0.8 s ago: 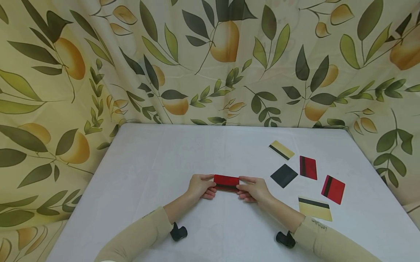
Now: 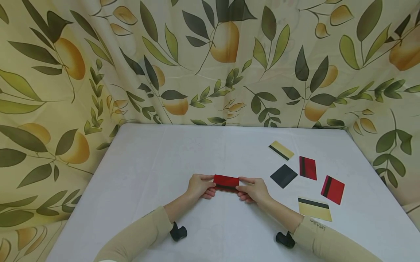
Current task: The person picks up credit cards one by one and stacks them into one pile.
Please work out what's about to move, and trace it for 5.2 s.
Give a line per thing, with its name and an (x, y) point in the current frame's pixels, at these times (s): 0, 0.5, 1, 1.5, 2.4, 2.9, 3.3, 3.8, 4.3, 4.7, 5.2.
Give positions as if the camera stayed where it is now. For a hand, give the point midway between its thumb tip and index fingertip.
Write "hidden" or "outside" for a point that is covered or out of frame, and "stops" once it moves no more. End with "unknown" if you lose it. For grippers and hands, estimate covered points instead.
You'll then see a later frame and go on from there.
left hand: (223, 180) (222, 180) (222, 179) (229, 175) (267, 164) (277, 162) (282, 164) (283, 164) (281, 162) (280, 163) (277, 167)
right hand: (244, 182) (245, 182) (245, 181) (259, 175) (307, 170) (311, 175) (310, 174) (309, 173) (310, 172) (306, 171) (300, 172)

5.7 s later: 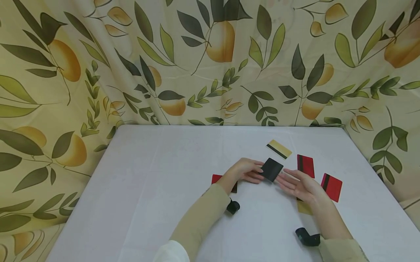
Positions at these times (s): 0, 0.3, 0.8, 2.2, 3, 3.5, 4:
black credit card: (271, 170) (267, 168) (260, 171) (243, 167) (228, 177) (226, 181) (225, 182)
left hand: (271, 168) (266, 167) (258, 168) (238, 166) (224, 175) (222, 179) (221, 179)
right hand: (293, 168) (289, 165) (280, 165) (261, 169) (248, 179) (245, 180) (243, 181)

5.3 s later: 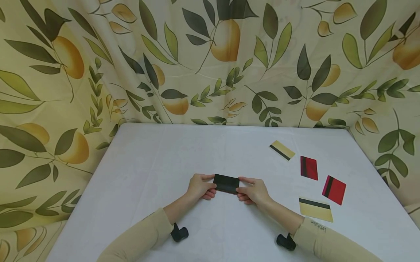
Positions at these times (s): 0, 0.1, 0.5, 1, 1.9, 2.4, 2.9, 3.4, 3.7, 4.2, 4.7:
gold credit card: (316, 210) (316, 210) (316, 210) (316, 210) (316, 210) (316, 210) (316, 210) (315, 209) (315, 209) (311, 208) (308, 206)
left hand: (223, 180) (223, 180) (223, 180) (223, 179) (261, 184) (279, 190) (297, 196) (308, 200) (306, 200) (302, 197) (300, 198)
right hand: (244, 183) (245, 183) (244, 183) (252, 179) (301, 181) (331, 194) (343, 200) (347, 202) (346, 202) (345, 202) (340, 203)

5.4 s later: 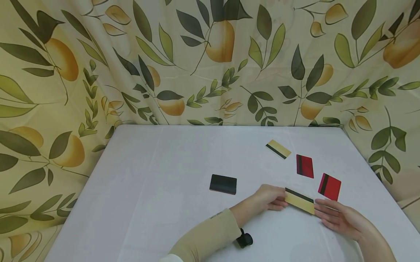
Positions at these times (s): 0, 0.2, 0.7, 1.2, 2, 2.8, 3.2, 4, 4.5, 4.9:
gold credit card: (300, 201) (295, 196) (280, 180) (260, 167) (237, 168) (225, 176) (224, 181) stops
left hand: (294, 193) (290, 189) (275, 174) (255, 163) (233, 164) (221, 174) (220, 178) stops
right hand: (328, 198) (323, 193) (306, 177) (282, 165) (258, 166) (245, 175) (243, 180) (243, 183) stops

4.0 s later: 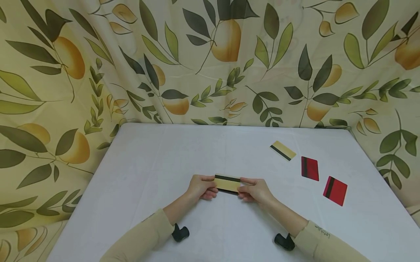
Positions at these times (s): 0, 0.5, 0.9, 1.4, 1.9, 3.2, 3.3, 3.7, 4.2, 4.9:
left hand: (224, 181) (224, 181) (223, 181) (223, 180) (231, 177) (304, 180) (306, 180) (320, 179) (334, 184) (331, 183)
right hand: (246, 184) (246, 185) (246, 184) (246, 184) (262, 177) (351, 182) (354, 183) (362, 186) unknown

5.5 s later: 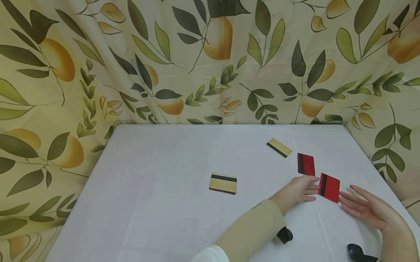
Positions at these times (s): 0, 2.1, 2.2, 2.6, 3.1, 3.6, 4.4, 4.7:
red credit card with pink edge: (329, 188) (318, 186) (316, 185) (304, 179) (288, 176) (276, 182) (256, 183) (254, 182)
left hand: (325, 179) (316, 181) (314, 181) (303, 179) (287, 176) (273, 180) (255, 179) (253, 177)

